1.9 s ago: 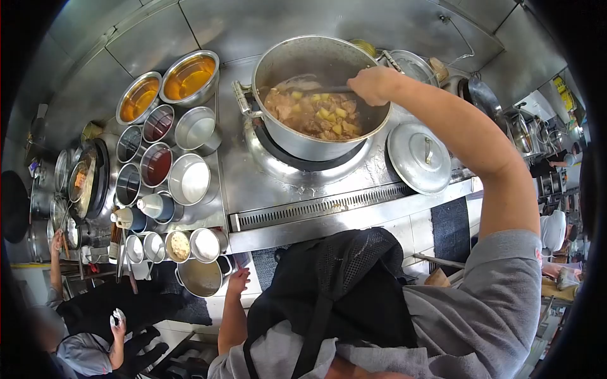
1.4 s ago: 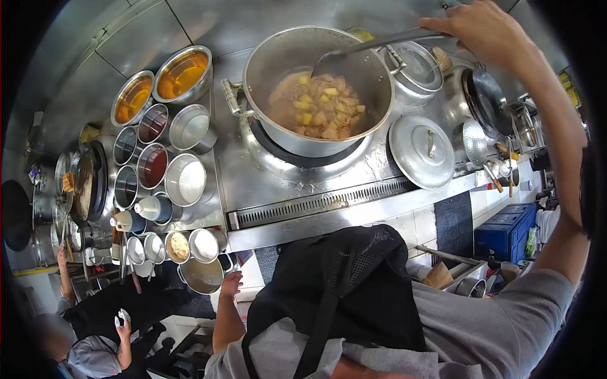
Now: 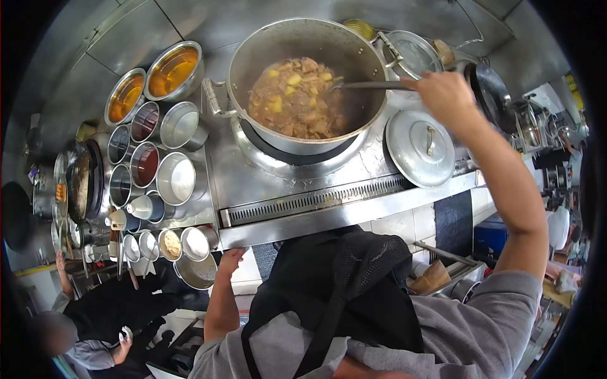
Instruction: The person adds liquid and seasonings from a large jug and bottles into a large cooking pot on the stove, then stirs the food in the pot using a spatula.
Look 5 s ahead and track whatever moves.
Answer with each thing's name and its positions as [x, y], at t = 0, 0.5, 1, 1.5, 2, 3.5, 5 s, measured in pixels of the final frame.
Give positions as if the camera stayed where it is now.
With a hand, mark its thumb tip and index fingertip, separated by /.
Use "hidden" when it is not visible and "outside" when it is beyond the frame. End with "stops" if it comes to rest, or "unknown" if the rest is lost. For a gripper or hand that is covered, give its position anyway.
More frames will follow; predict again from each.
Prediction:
long metal spatula with wooden handle: [375, 85] [339, 45] [385, 55] [374, 97] [373, 87] [379, 53] [377, 109]
left hand: [242, 252]/[243, 251] [260, 274]/[261, 272] [254, 296]/[255, 292] [259, 302]/[260, 299] [280, 298]/[281, 295] [301, 276]/[300, 273] [274, 285]/[275, 280]
right hand: [432, 88]/[408, 78] [406, 57]/[378, 42] [446, 83]/[423, 63] [466, 90]/[440, 82] [436, 69]/[420, 68] [451, 36]/[428, 29] [441, 165]/[435, 140]

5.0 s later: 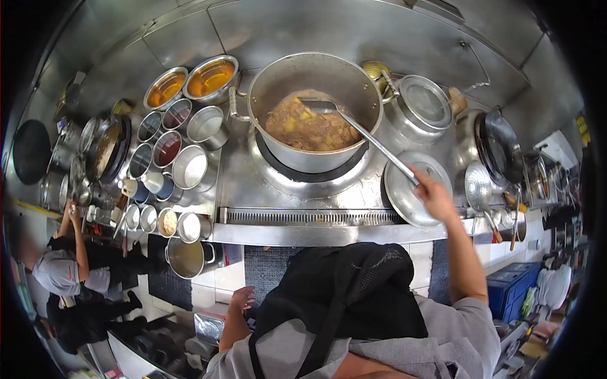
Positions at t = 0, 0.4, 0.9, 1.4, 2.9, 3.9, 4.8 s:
long metal spatula with wooden handle: [370, 137] [424, 176] [379, 214] stops
plastic sauce bottle with white cap: hidden hidden [465, 358] [465, 358] [501, 339] [194, 158] [197, 105]
left hand: [250, 288]/[253, 285] [249, 264]/[253, 261] [318, 248]/[327, 241] [370, 250]/[375, 248] [507, 331]/[509, 330] [178, 137]/[176, 132] [253, 99]/[248, 95]
right hand: [419, 190]/[415, 165] [407, 234]/[419, 218] [378, 267]/[389, 250] [432, 291]/[442, 286] [427, 375]/[431, 371] [412, 302]/[410, 299] [404, 303]/[406, 295]

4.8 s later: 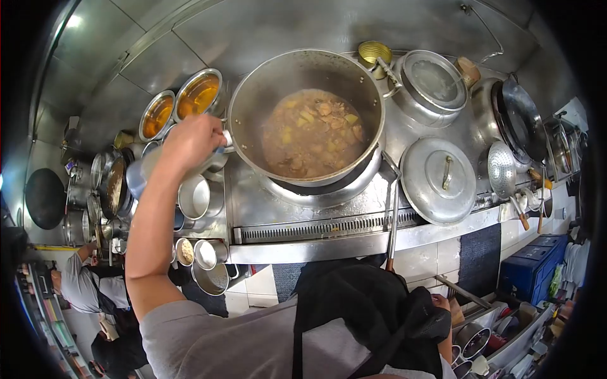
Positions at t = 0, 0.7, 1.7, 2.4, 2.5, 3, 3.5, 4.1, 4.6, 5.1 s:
long metal spatula with wooden handle: [395, 210] [395, 210] [395, 210] [395, 210] [395, 210] [395, 210] [395, 210] [395, 210] [402, 215] [428, 200]
plastic sauce bottle with white cap: [166, 163] [184, 143] [248, 93] [537, 327] [533, 342] [501, 359] [502, 361] hidden hidden hidden
left hand: [222, 140]/[217, 135] [232, 121]/[226, 111] [238, 40]/[235, 39] [547, 297]/[552, 289] [539, 319]/[545, 311] [502, 350]/[508, 349] [521, 313]/[523, 311] [356, 231]/[352, 219] [261, 299]/[261, 299] [268, 286]/[271, 285]
right hand: [429, 303]/[430, 295] [432, 305]/[430, 300] [418, 324]/[418, 318] [463, 366]/[467, 359] [461, 374]/[466, 367] outside [478, 361]/[482, 354] [463, 284]/[463, 273] [411, 265]/[413, 256] [418, 257]/[424, 251]

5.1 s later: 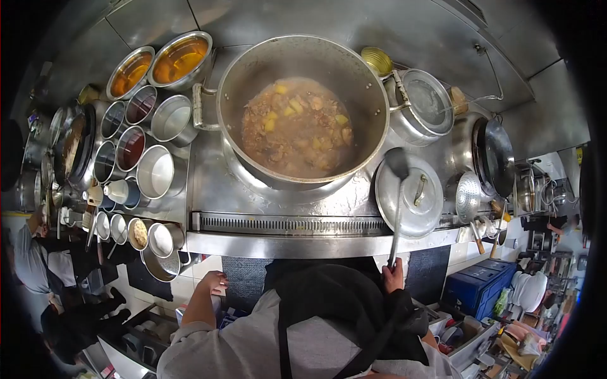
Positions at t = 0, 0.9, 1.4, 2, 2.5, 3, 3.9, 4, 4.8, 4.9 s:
long metal spatula with wooden handle: [398, 213] [452, 198] [436, 209] [441, 144] [444, 189] [454, 160] [463, 85] [436, 70] [366, 80] [374, 79]
left hand: [224, 278]/[227, 278] [233, 282]/[237, 281] [242, 276]/[246, 278] [312, 262]/[312, 263] [398, 173]/[397, 174] [330, 213]/[323, 220] [216, 289]/[220, 288] [210, 286]/[214, 284] [223, 305]/[223, 300] [217, 304]/[217, 299]
right hand: [384, 267]/[390, 262] [416, 240]/[422, 238] [420, 250]/[425, 244] [452, 168]/[450, 163] [471, 229]/[463, 212] [464, 194]/[465, 178] [499, 173]/[504, 146] [500, 155]/[496, 121] [378, 81]/[369, 65] [399, 78]/[390, 66]

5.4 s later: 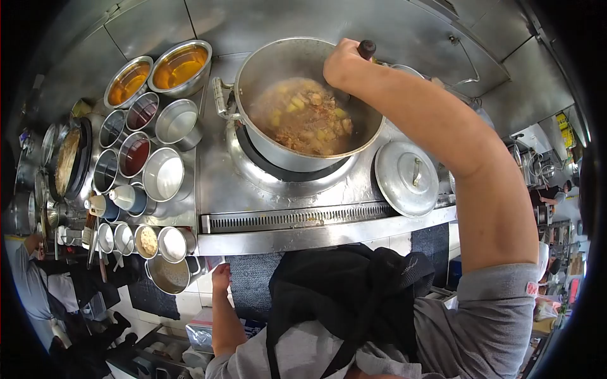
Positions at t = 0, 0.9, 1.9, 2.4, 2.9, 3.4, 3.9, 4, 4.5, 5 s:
long metal spatula with wooden handle: [349, 81] [362, 106] [338, 86] [314, 93] [280, 83] [353, 83] [375, 76] [393, 77] [372, 110] [321, 89]
left hand: [228, 268]/[230, 266] [251, 297]/[251, 293] [242, 300]/[242, 297] [246, 290]/[248, 289] [256, 298]/[256, 296] [257, 291]/[258, 290] [252, 288]/[254, 286] [250, 286]/[253, 284] [241, 279]/[244, 277] [240, 289]/[242, 286]
right hand: [360, 80]/[355, 72] [387, 105]/[376, 98] [407, 78]/[371, 70] [355, 72]/[329, 73] [259, 74]/[269, 79] [360, 54]/[371, 65] [464, 41]/[454, 58] [484, 40]/[475, 57] [403, 93]/[411, 104] [365, 48]/[365, 68]

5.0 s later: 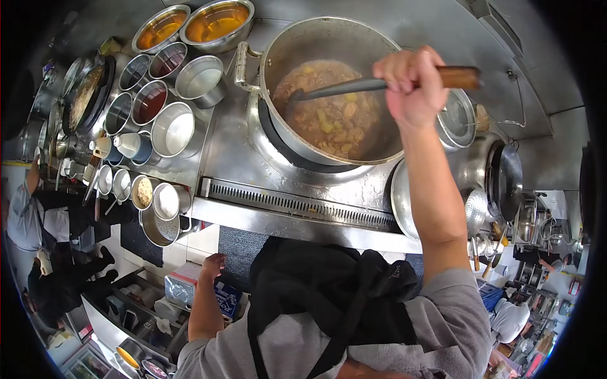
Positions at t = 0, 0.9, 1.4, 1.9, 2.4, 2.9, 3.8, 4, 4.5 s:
long metal spatula with wooden handle: [356, 86] [460, 106] [383, 74] [420, 69] [414, 91] [385, 94] [407, 80] [424, 114] [420, 147]
left hand: [223, 259]/[226, 257] [223, 250]/[225, 248] [218, 250]/[220, 249] [216, 250]/[220, 247] [218, 243]/[220, 242] [220, 243]/[224, 242] [218, 252]/[221, 251] [216, 245]/[220, 245] [219, 250]/[222, 249]
right hand: [423, 54]/[417, 77] [509, 91]/[503, 107] [365, 36]/[374, 48] [475, 17]/[469, 47] [407, 62]/[413, 81] [397, 58]/[397, 81] [415, 13]/[421, 38] [442, 32]/[449, 56] [463, 125]/[482, 90]

